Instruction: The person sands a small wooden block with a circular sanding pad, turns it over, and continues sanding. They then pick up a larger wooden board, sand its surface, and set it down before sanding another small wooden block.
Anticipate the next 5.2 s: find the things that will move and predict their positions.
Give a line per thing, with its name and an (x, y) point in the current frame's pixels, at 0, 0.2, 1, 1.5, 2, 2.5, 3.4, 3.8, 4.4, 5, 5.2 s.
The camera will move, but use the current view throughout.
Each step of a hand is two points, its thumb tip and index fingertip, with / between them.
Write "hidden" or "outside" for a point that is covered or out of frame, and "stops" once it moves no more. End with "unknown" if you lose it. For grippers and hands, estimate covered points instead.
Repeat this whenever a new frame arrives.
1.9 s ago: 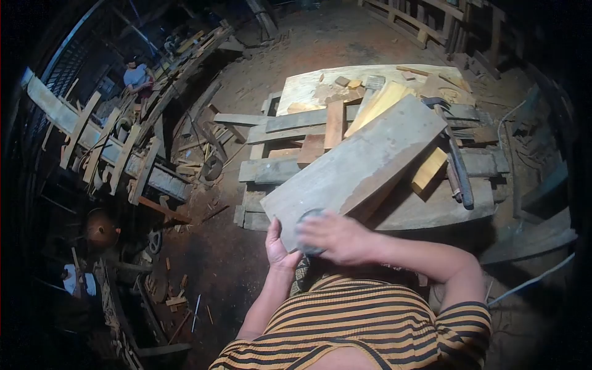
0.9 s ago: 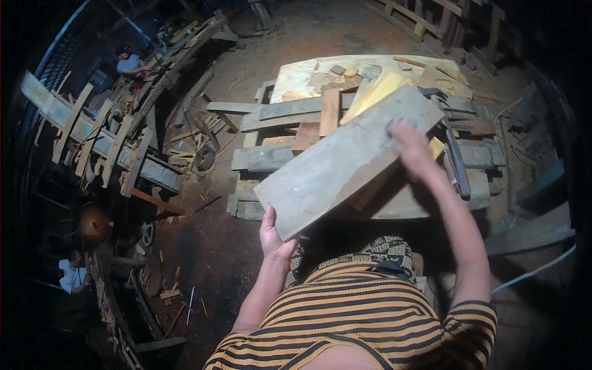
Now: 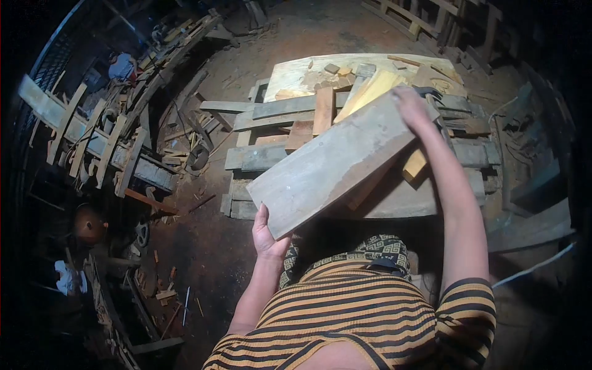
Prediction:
long grey wooden board: (344, 157) (335, 163) (339, 162) (340, 159) (346, 133) (328, 136) (323, 120) (336, 133) (328, 140) stops
round grey sanding pad: (402, 95) (400, 92) (414, 102) (412, 101) (284, 178) (417, 67) (412, 74) (312, 149) (404, 92) (285, 145) (361, 86)
left hand: (260, 205)/(272, 194) (257, 204)/(271, 194) (251, 206)/(244, 190) (285, 220)/(291, 201) (272, 204)/(270, 182) (263, 193)/(263, 175) (250, 167)/(249, 158) (243, 159)/(257, 150) (246, 166)/(261, 159) (225, 180)/(250, 158) (249, 174)/(249, 159)
right hand: (397, 102)/(394, 91) (394, 93)/(395, 85) (407, 108)/(407, 96) (406, 105)/(405, 94) (287, 205)/(269, 183) (412, 63)/(412, 55) (409, 71)/(406, 65) (309, 166)/(294, 148) (397, 91)/(399, 84) (287, 161)/(277, 152) (355, 89)/(349, 79)

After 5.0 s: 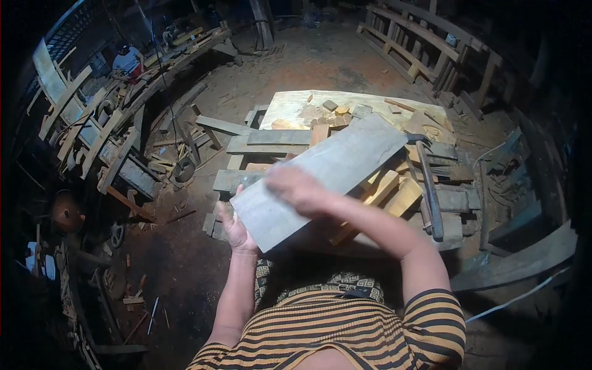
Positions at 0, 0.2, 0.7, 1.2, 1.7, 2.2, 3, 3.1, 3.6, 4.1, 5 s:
round grey sanding pad: (279, 179) (357, 129) (362, 131) (301, 216) (396, 142) (360, 140) (371, 123) (380, 124) (275, 218) (396, 141) (387, 126)
left hand: (217, 203)/(244, 185) (241, 200)/(242, 186) (235, 201)/(244, 186) (231, 203)/(244, 189) (231, 201)/(244, 187) (238, 201)/(244, 186) (234, 200)/(244, 185) (233, 200)/(244, 186) (226, 201)/(245, 186) (235, 199)/(244, 185) (235, 199)/(244, 185)
right hand: (279, 194)/(271, 183) (351, 131)/(347, 120) (355, 134)/(354, 125) (299, 235)/(290, 219) (390, 141)/(390, 135) (355, 148)/(348, 138) (366, 126)/(363, 116) (373, 122)/(372, 114) (272, 242)/(262, 224) (388, 143)/(388, 134) (381, 121)/(383, 116)

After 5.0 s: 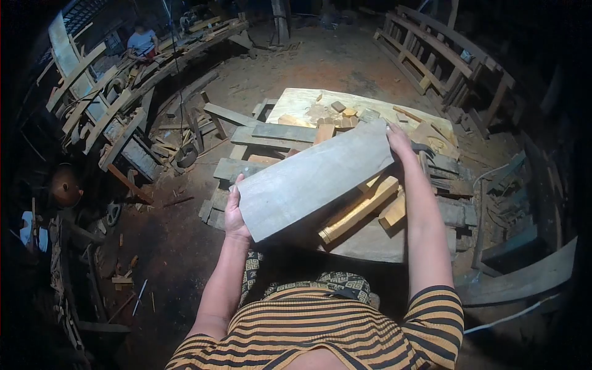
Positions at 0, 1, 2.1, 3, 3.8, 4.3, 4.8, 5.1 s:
long grey wooden board: (316, 178) (318, 178) hidden (318, 179) (316, 178) (324, 172) (326, 169) (326, 167)
round grey sanding pad: (392, 132) (400, 144) (350, 169) (320, 157) (390, 130) (284, 225) (397, 160) (295, 226)
right hand: (387, 127)/(389, 122) (391, 144)/(393, 136) (344, 182)/(340, 171) (318, 168)/(312, 158) (387, 130)/(390, 123) (278, 243)/(274, 229) (386, 156)/(390, 150) (284, 245)/(283, 229)

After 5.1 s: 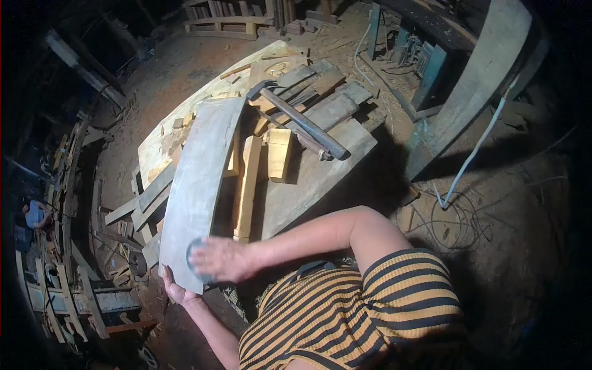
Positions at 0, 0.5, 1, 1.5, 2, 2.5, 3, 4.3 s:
long grey wooden board: (196, 185) (198, 196) (200, 193) (195, 203) (128, 232) (152, 243) stops
round grey sanding pad: (205, 258) (222, 118) (170, 195) (263, 135) (256, 167) (258, 169) stops
wide thick yellow wooden block: hidden hidden hidden hidden (214, 142) (214, 142) (214, 142) (186, 125)
left hand: (162, 266)/(170, 251) (160, 268)/(166, 253) (157, 270)/(164, 252) (155, 271)/(159, 252) (127, 302)/(124, 284) (158, 299)/(158, 287) (163, 289)/(142, 304) (159, 151)/(169, 148)
right hand: (213, 278)/(200, 269) (209, 130)/(207, 124) (175, 208)/(166, 207) (262, 136)/(258, 123) (263, 182)/(253, 166) (267, 186)/(254, 170) (267, 184)/(255, 169) (266, 183)/(258, 167)

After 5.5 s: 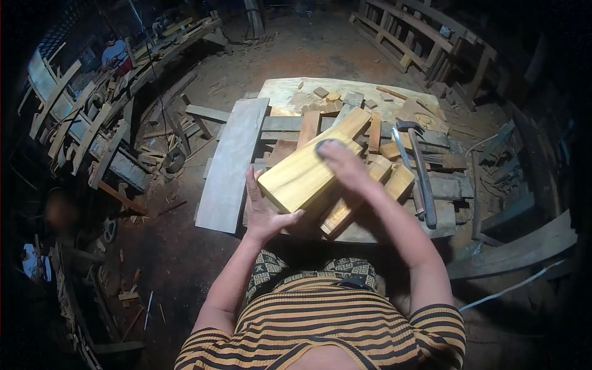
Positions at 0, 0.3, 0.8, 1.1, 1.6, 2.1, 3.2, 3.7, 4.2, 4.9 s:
round grey sanding pad: (330, 151) (310, 161) (327, 136) (305, 155) (315, 188) (308, 205) (307, 170) (288, 182) (313, 138) (339, 137)
wide thick yellow wooden block: (309, 172) (309, 171) (309, 172) (311, 173) (315, 169) (318, 169) (301, 149) (288, 148) (286, 159) (284, 156)
left hand: (301, 215)/(247, 167) (303, 216)/(252, 168) (304, 217)/(248, 172) (305, 217)/(247, 171) (308, 218)/(251, 169) (304, 215)/(262, 167) (261, 174)/(274, 173) (257, 168)/(271, 165) (247, 180)/(266, 178) (261, 180)/(263, 174)
right hand: (326, 159)/(320, 150) (305, 173)/(299, 163) (321, 141)/(316, 134) (305, 169)/(297, 160) (317, 208)/(308, 194) (313, 224)/(302, 208) (302, 192)/(294, 172) (282, 202)/(275, 185) (301, 147)/(301, 142) (341, 140)/(335, 132)

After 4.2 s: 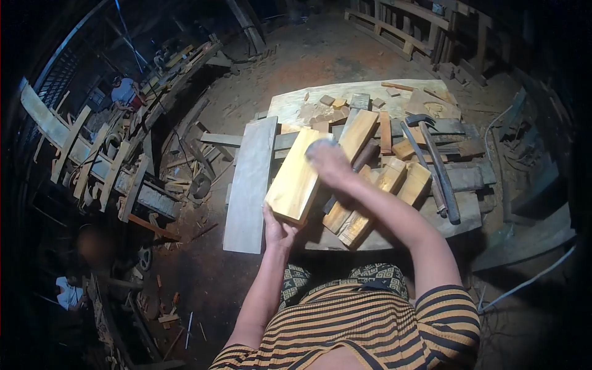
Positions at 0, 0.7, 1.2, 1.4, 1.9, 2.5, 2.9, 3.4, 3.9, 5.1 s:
round grey sanding pad: (321, 152) (344, 149) (408, 191) (407, 189) (389, 195) (434, 198) stops
wide thick yellow wooden block: (300, 176) (298, 174) (245, 156) (245, 159) (249, 162) stops
narrow tan wooden block: (357, 137) (357, 137) (357, 137) (357, 137) (357, 137) (357, 137) (357, 137) (357, 137) (357, 137) (361, 191)
left hand: (263, 204)/(282, 198) (277, 201)/(279, 194) (229, 175)/(234, 169) (231, 175)/(236, 172) (231, 183)/(239, 186) (422, 334)/(482, 343) (460, 274)/(468, 341) (427, 223)/(451, 282) (357, 168)/(337, 151) (343, 220)/(328, 200)
right hand: (310, 163)/(311, 158) (345, 152)/(340, 144) (411, 197)/(407, 181) (409, 199)/(406, 182) (384, 211)/(384, 197) (446, 198)/(443, 193) (446, 200)/(442, 194) (445, 201)/(440, 197) (442, 203)/(437, 196) (444, 199)/(442, 190)

